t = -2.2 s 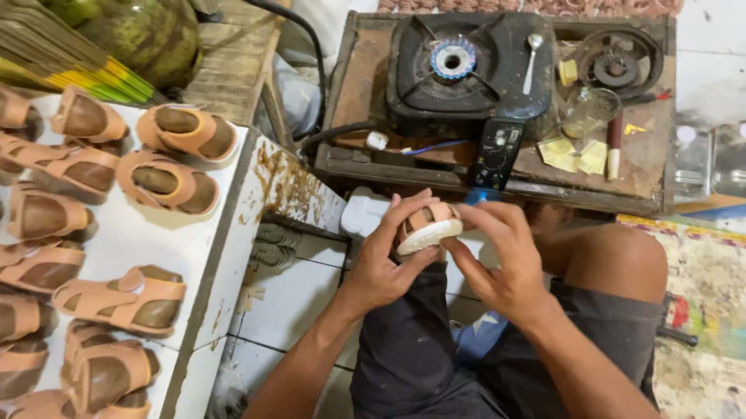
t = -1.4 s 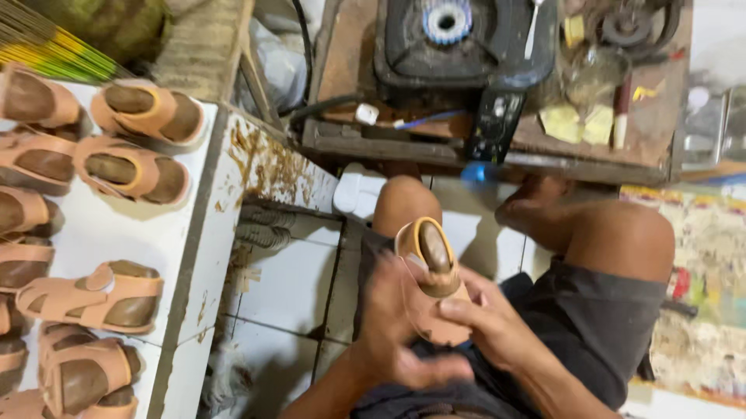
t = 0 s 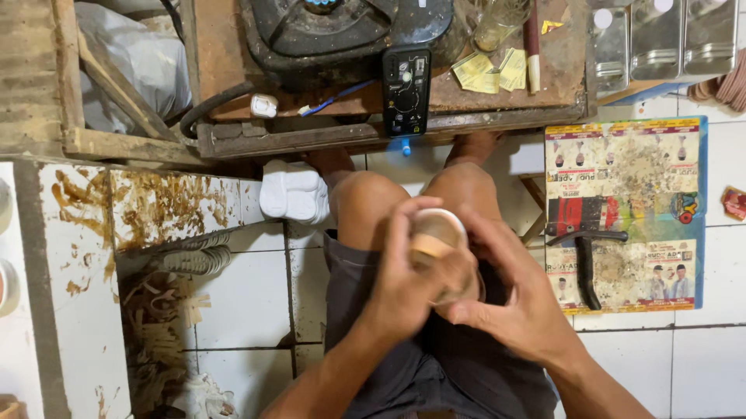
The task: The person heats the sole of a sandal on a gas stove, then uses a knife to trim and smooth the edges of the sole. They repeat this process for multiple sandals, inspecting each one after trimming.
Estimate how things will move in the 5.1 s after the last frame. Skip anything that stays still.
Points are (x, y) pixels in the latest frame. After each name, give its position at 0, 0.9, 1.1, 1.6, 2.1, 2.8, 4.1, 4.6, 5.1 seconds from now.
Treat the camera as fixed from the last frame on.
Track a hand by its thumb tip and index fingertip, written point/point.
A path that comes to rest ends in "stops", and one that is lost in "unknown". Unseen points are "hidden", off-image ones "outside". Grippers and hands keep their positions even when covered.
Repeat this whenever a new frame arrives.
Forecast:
peach sandal with white sole: (441, 256) (425, 277) (430, 277) (421, 273) (422, 276) (419, 266) (446, 301) (431, 301) (432, 296)
black cobbler's hammer: (584, 254) (588, 254) (599, 272) (537, 252) (546, 286) (553, 308) (568, 248) (556, 246) (561, 306)
left hand: (453, 260)/(437, 207) (394, 257)/(409, 205) (403, 263)/(417, 211) (411, 264)/(420, 220) (399, 261)/(416, 214) (381, 242)/(394, 207) (462, 325)/(447, 289) (436, 289)/(437, 264) (425, 266)/(436, 255)
right hand: (455, 300)/(469, 221) (565, 248)/(585, 212) (576, 249)/(582, 236) (482, 251)/(461, 236) (499, 293)/(473, 278) (523, 313)/(488, 293) (504, 281)/(469, 271) (507, 267)/(476, 255) (512, 310)/(488, 291)

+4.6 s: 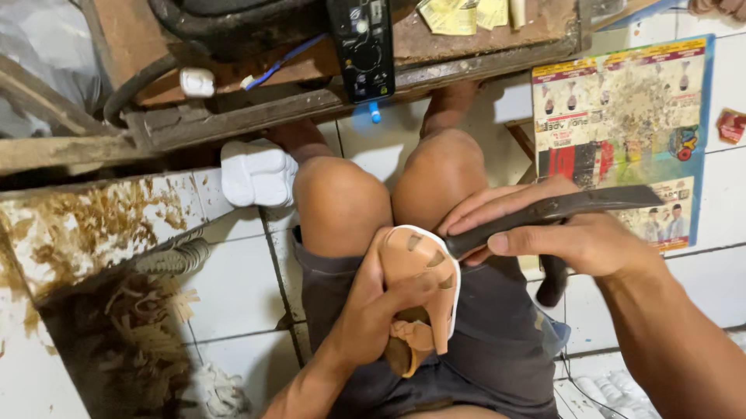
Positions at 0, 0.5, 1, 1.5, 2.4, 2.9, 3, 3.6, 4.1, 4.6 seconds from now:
peach sandal with white sole: (420, 291) (421, 287) (420, 283) (410, 278) (410, 280) (412, 286) (413, 288) (418, 283) (407, 282) (410, 288)
black cobbler's hammer: (554, 216) (560, 279) (561, 306) (557, 334) (553, 299) (550, 272) (550, 267) (562, 311) (554, 324) (546, 275)
left hand: (425, 280)/(423, 247) (409, 256)/(421, 239) (400, 249)/(415, 228) (414, 257)/(411, 233) (409, 260)/(416, 235) (417, 268)/(413, 240) (423, 271)/(417, 241) (417, 258)/(412, 227) (414, 263)/(403, 229) (416, 274)/(410, 241)
right hand: (501, 248)/(465, 235) (509, 291)/(481, 272) (519, 311)/(487, 290) (487, 316)/(472, 285) (495, 302)/(474, 276) (501, 273)/(474, 254) (501, 267)/(472, 248) (499, 312)/(481, 283) (487, 311)/(473, 280) (503, 282)/(472, 259)

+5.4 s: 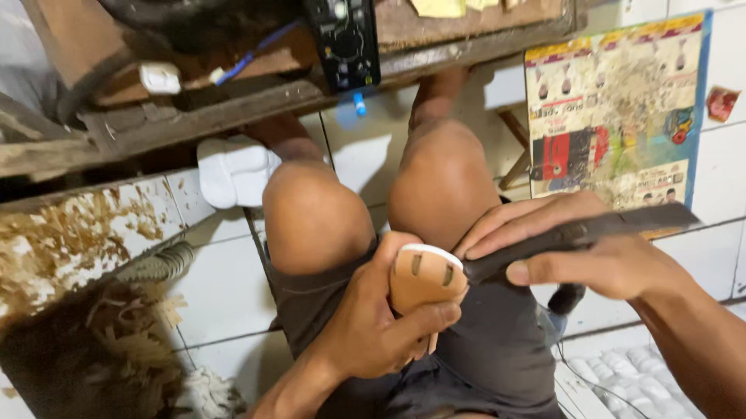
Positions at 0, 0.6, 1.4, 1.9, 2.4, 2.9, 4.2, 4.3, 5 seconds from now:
peach sandal with white sole: (428, 285) (441, 294) (364, 261) (370, 233) (375, 248) (385, 250) (398, 280) (400, 285) (406, 297)
black cobbler's hammer: (574, 237) (588, 246) (579, 257) (555, 293) (552, 306) (561, 296) (548, 271) (549, 267) (560, 288)
left hand: (455, 310)/(436, 273) (466, 319)/(444, 273) (376, 306)/(303, 199) (385, 224)/(313, 185) (394, 247)/(304, 195) (417, 261)/(326, 204) (376, 284)/(382, 204) (385, 288)/(391, 208) (398, 304)/(396, 218)
right hand: (515, 278)/(478, 256) (518, 281)/(477, 266) (573, 253)/(511, 220) (507, 289)/(482, 254) (514, 308)/(476, 279) (502, 309)/(471, 282) (488, 283)/(462, 267) (486, 290)/(457, 272) (495, 307)/(463, 280)

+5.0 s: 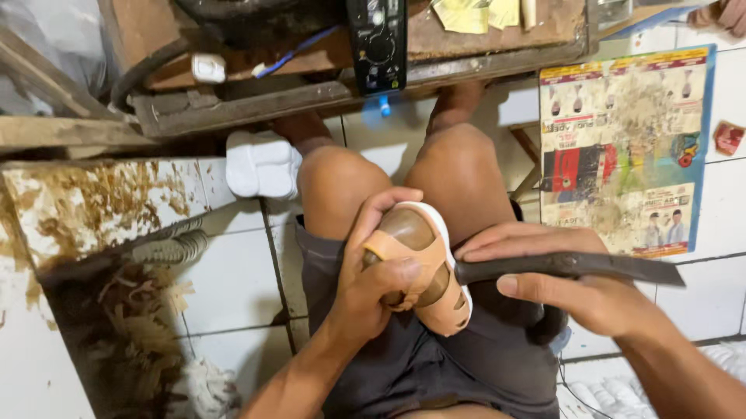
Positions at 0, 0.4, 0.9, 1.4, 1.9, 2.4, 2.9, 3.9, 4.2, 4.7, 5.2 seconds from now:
peach sandal with white sole: (420, 265) (417, 260) (430, 264) (489, 242) (510, 275) (492, 303) (467, 258) (404, 233) (399, 227) (392, 228) (439, 274)
black cobbler's hammer: (564, 268) (550, 250) (591, 205) (581, 174) (597, 214) stops
left hand: (414, 268)/(414, 196) (419, 269)/(416, 205) (455, 306)/(440, 199) (545, 318)/(491, 174) (547, 350)/(527, 203) (540, 371)/(517, 266) (471, 324)/(430, 183) (450, 287)/(339, 193) (416, 269)/(336, 176) (432, 278)/(334, 183) (474, 329)/(415, 256)
right hand: (502, 284)/(472, 260) (499, 253)/(471, 235) (531, 214)/(502, 198) (560, 178)/(585, 146) (490, 333)/(576, 209) (506, 366)/(497, 221) (490, 282)/(477, 203) (494, 250)/(443, 217) (491, 239)/(438, 208) (495, 321)/(471, 197) (459, 341)/(446, 213)

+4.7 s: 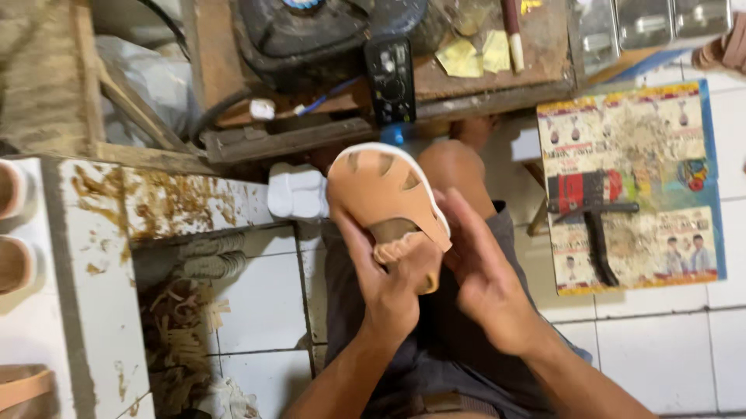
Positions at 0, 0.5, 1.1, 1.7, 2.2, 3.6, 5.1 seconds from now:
peach sandal with white sole: (388, 213) (429, 256) (416, 276) (414, 287) (443, 247) (429, 169) (452, 221)
left hand: (418, 251)/(346, 180) (446, 285)/(394, 216) (413, 268)/(378, 244) (412, 279)/(377, 248) (473, 255)/(402, 210) (456, 196)/(422, 133) (465, 241)/(432, 167)
right hand: (470, 288)/(458, 195) (454, 329)/(446, 219) (455, 353)/(437, 243) (456, 363)/(432, 251) (479, 321)/(456, 239) (493, 172)/(489, 115) (450, 242)/(501, 223)

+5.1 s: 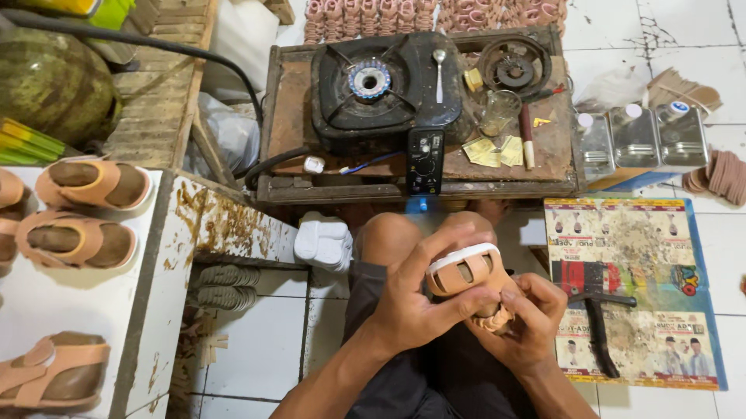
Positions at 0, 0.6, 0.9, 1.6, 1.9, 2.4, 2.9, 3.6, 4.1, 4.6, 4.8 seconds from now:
peach sandal with white sole: (472, 283) (613, 248) (617, 259) (628, 210) (584, 188) (513, 228) (406, 303) (31, 377) (56, 304) (56, 304) hidden
peach sandal without sole: (47, 372) (47, 372) (47, 372) (47, 372) (47, 372) (47, 372) (47, 372) (116, 296) (445, 214) (460, 91) (461, 110)
left hand: (484, 297)/(464, 234) (454, 267)/(446, 227) (435, 268)/(439, 245) (458, 246)/(459, 227) (518, 196)/(521, 184) (531, 242)/(529, 203) (373, 323)/(413, 288) (73, 375)/outside (8, 305)/outside (326, 226)/(317, 216) (316, 233)/(299, 235)
right hand: (464, 305)/(513, 292) (595, 247)/(627, 254) (618, 261)/(661, 262) (641, 234)/(615, 220) (589, 229)/(566, 211) (536, 217)/(541, 167) (397, 230)/(374, 212) (186, 312)/(132, 262) (472, 174)/(428, 180) (488, 52)/(452, 67) (487, 82)/(453, 82)

